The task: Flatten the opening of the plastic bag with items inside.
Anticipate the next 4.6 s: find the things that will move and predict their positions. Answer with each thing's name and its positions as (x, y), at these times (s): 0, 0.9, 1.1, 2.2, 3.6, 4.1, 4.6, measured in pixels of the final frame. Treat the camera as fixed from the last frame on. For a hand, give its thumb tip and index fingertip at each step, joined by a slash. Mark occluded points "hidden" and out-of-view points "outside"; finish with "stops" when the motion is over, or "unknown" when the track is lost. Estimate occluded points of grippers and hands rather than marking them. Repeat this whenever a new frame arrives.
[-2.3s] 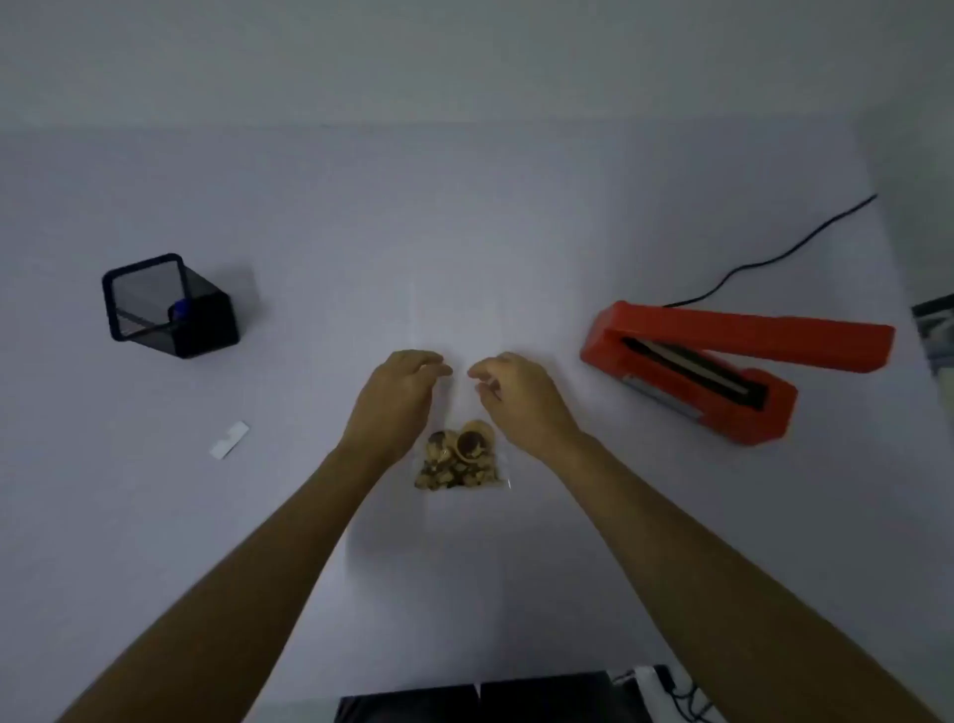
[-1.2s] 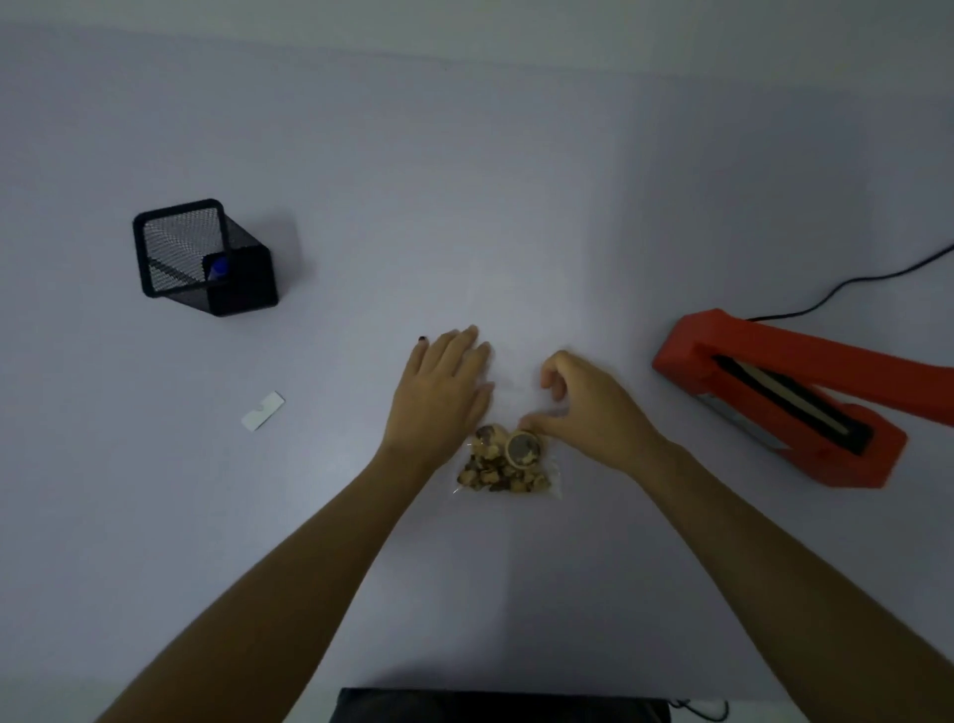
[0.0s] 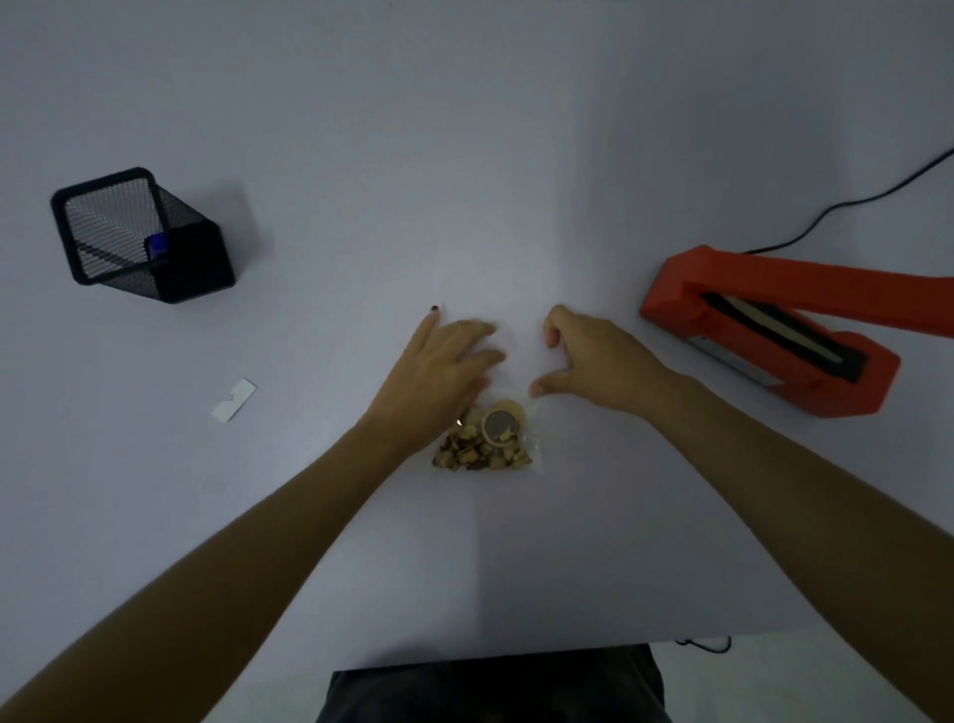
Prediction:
clear plastic bag with brown items: (492, 382) (485, 398) (485, 376) (483, 375) (478, 376) (477, 372) (478, 364)
left hand: (481, 378)/(497, 347) (449, 402)/(429, 292) (449, 402)/(427, 289) (450, 395)/(428, 287) (414, 436)/(426, 395) stops
right hand: (528, 395)/(553, 347) (456, 350)/(470, 285) (491, 322)/(514, 259) (453, 293)/(436, 251) (457, 401)/(432, 358) (471, 330)/(437, 291) (454, 279)/(434, 225)

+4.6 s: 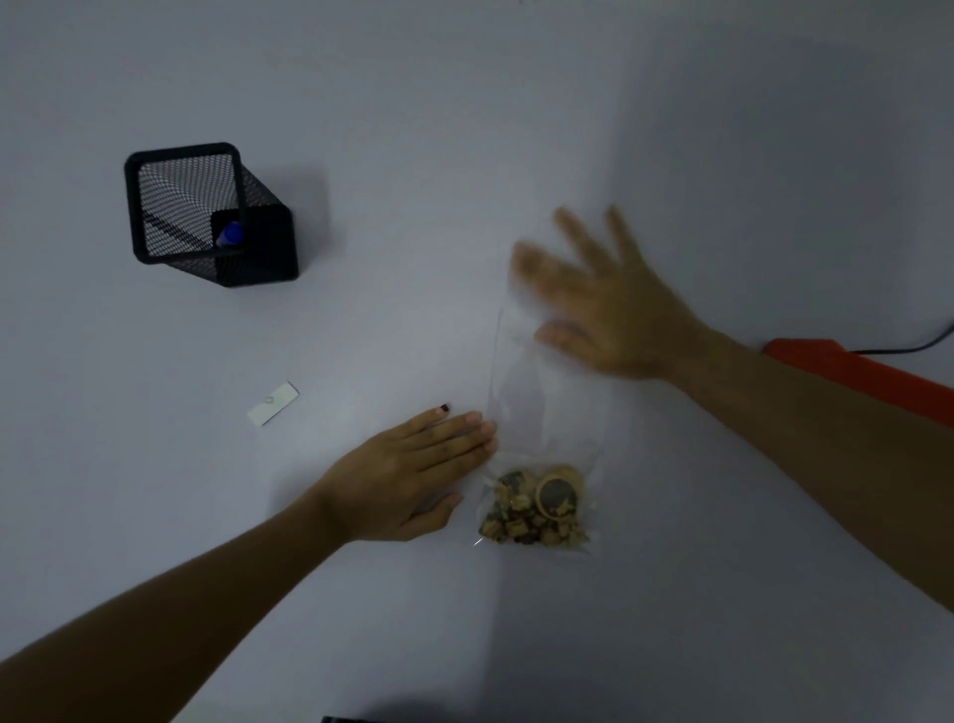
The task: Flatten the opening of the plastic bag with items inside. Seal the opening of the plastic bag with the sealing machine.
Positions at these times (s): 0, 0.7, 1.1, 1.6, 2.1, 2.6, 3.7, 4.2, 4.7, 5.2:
clear plastic bag with brown items: (546, 420) (544, 425) (542, 429) (547, 425) (547, 425) (591, 479) (848, 597) (816, 570) (816, 566) (812, 556)
orange heat sealing machine: (872, 380) (872, 380) (872, 380) (872, 380) (872, 380) (872, 380) (872, 380) (872, 380) outside (952, 463)
left hand: (462, 485)/(487, 436) (464, 484)/(486, 436) (464, 487)/(487, 437) (466, 484)/(487, 434) (468, 488)/(487, 434) (560, 400)/(537, 347) (854, 496)/(839, 514) (858, 406)/(860, 404) (885, 393)/(939, 356) (874, 427)/(903, 361)
right hand: (539, 323)/(526, 257) (558, 447)/(580, 335) (532, 399)/(530, 331) (610, 310)/(630, 255) (583, 423)/(601, 404) (637, 491)/(634, 486) outside/(943, 599) (940, 543)/(900, 548) (932, 536)/(903, 549) (929, 532)/(893, 540)

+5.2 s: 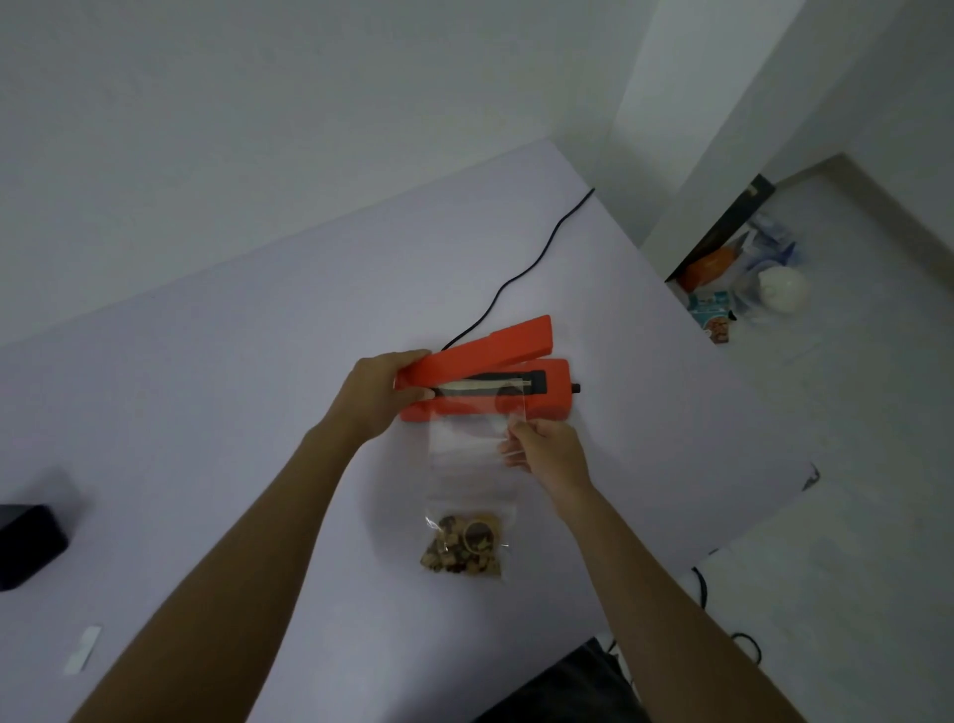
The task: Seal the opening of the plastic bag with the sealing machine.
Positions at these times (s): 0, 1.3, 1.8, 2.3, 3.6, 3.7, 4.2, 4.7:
left hand: (429, 392)/(426, 350) (452, 431)/(461, 438) (450, 426)/(459, 433) (453, 426)/(460, 433) (455, 427)/(462, 433) (456, 427)/(463, 434) (456, 429)/(463, 435) (460, 497)/(461, 487)
right hand: (512, 421)/(505, 438) (517, 413)/(511, 428) (572, 299)/(587, 282) (549, 313)/(552, 304) (570, 348)/(569, 342) (569, 350)/(569, 344) (564, 357)/(568, 350) (565, 357)/(582, 350)

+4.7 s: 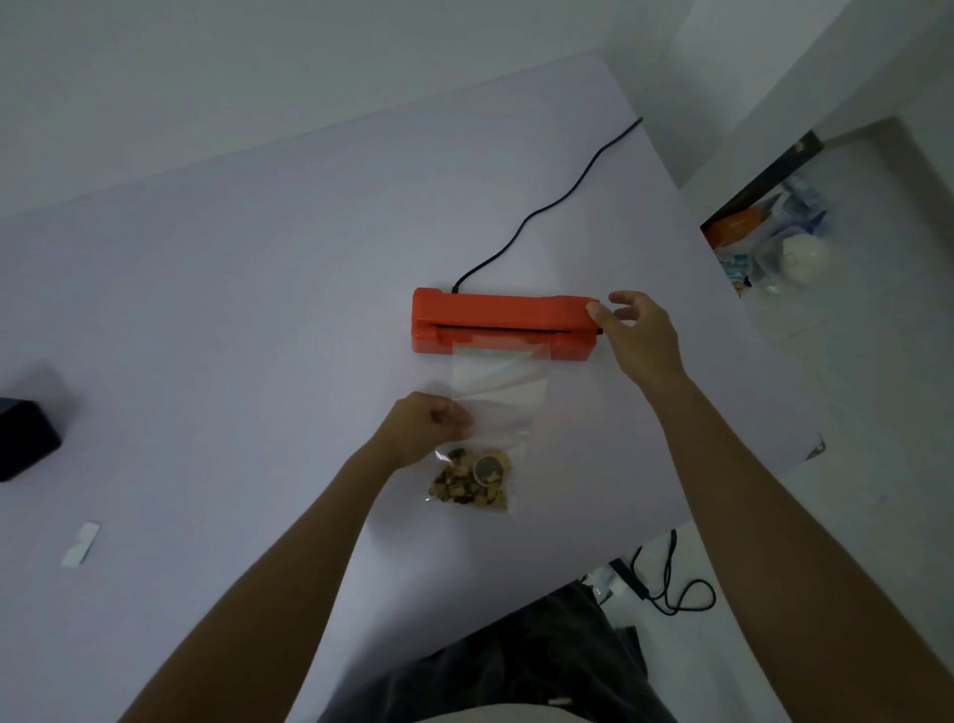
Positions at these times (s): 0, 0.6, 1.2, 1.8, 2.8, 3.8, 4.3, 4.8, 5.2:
clear plastic bag with brown items: (487, 422) (500, 429) (497, 431) (497, 431) (497, 430) (496, 414) (489, 406) (479, 396) (463, 417)
left hand: (467, 434)/(468, 424) (465, 448)/(461, 445) (451, 449)/(453, 447) (454, 446)/(454, 445) (443, 320)/(438, 271) (430, 319)/(427, 289) (431, 318)/(429, 289) (432, 313)/(432, 292) (380, 359)/(387, 318)
right hand: (594, 301)/(610, 296) (595, 301)/(608, 305) (593, 301)/(606, 310) (595, 301)/(610, 308) (576, 335)/(571, 346) (538, 352)/(533, 351) (520, 347)/(513, 344) (521, 349)/(518, 345) (510, 372)/(507, 366)

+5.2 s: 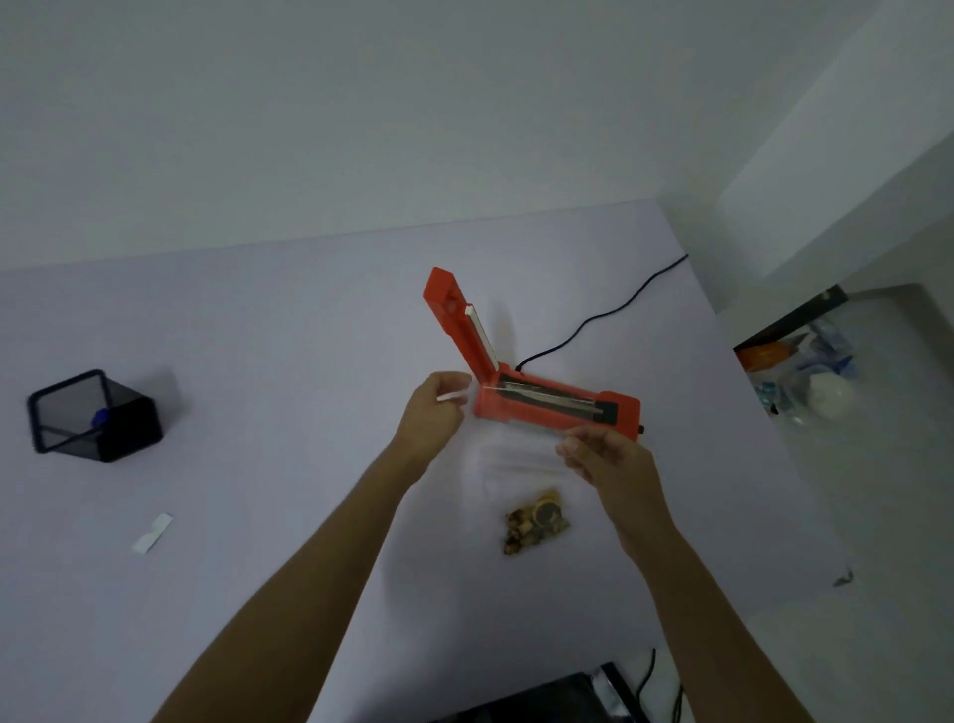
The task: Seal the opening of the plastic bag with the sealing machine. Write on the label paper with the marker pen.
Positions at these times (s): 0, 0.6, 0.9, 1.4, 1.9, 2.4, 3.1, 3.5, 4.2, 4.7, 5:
clear plastic bag with brown items: (523, 477) (401, 461) (341, 468) (346, 515) (359, 520) (352, 521) (358, 544) stops
blue marker pen: (100, 419) (100, 419) (100, 419) (100, 419) (100, 419) (100, 419) (100, 419) (96, 425) outside outside outside
left hand: (457, 415)/(467, 382) (367, 444)/(388, 446) (246, 429)/(277, 422) (279, 409)/(295, 422) (305, 422)/(304, 427) (280, 418)/(280, 421) outside (24, 517)/(4, 449) outside outside outside
right hand: (569, 444)/(567, 439) (438, 505)/(436, 463) (357, 522)/(366, 519) (385, 539)/(386, 543) (393, 538)/(401, 531) (399, 548)/(412, 524) (254, 509)/(268, 488) (64, 430)/(92, 404) outside outside outside

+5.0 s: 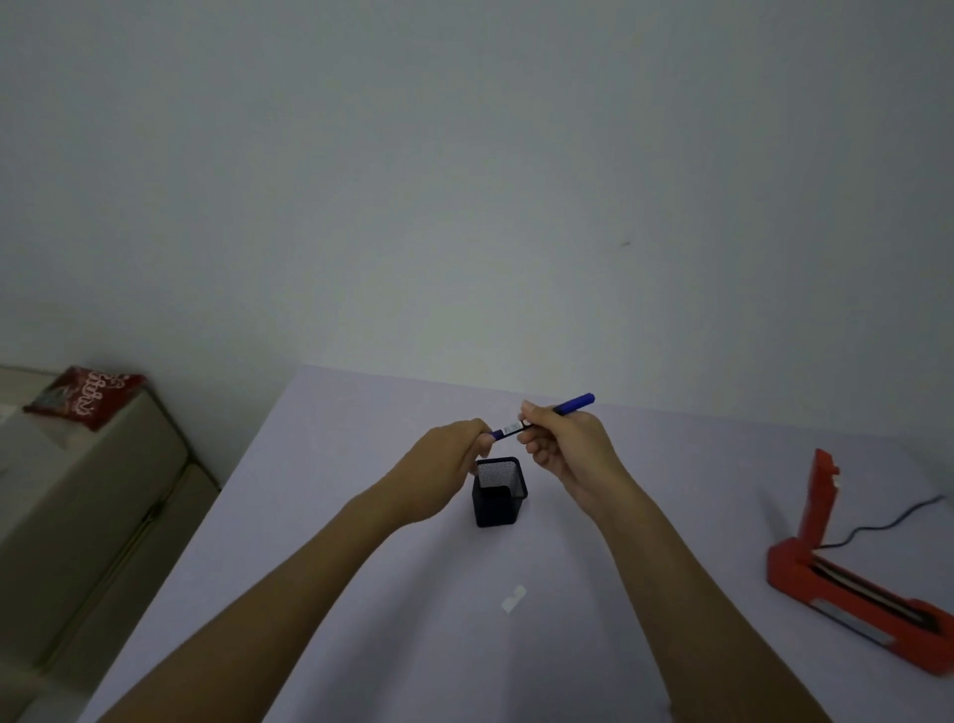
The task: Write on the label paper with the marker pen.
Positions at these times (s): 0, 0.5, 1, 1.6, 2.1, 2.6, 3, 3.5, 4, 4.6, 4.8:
blue marker pen: (540, 417) (538, 419) (529, 429) (594, 459) (649, 506) (652, 533) (651, 576) (533, 632) (530, 636) (527, 634) (522, 608)
small blue marker cap: (490, 438) (491, 447) (485, 458) (379, 513) (391, 543) (399, 554) (405, 563) stops
left hand: (487, 431)/(481, 456) (492, 432)/(488, 467) (486, 448)/(474, 485) (387, 518)/(387, 528) (381, 551)/(386, 561) (419, 563)/(423, 577) (450, 585)/(452, 598) (487, 612)/(491, 602) (504, 598)/(505, 601) (510, 593)/(511, 595) (512, 584)/(518, 583)
right hand: (524, 403)/(518, 420) (522, 404)/(518, 422) (513, 418)/(511, 430) (577, 446)/(561, 451) (632, 490)/(615, 494) (633, 517)/(616, 515) (620, 556)/(608, 552) (542, 641)/(525, 590) (544, 638)/(525, 579) (544, 637)/(525, 583) (530, 613)/(528, 592)

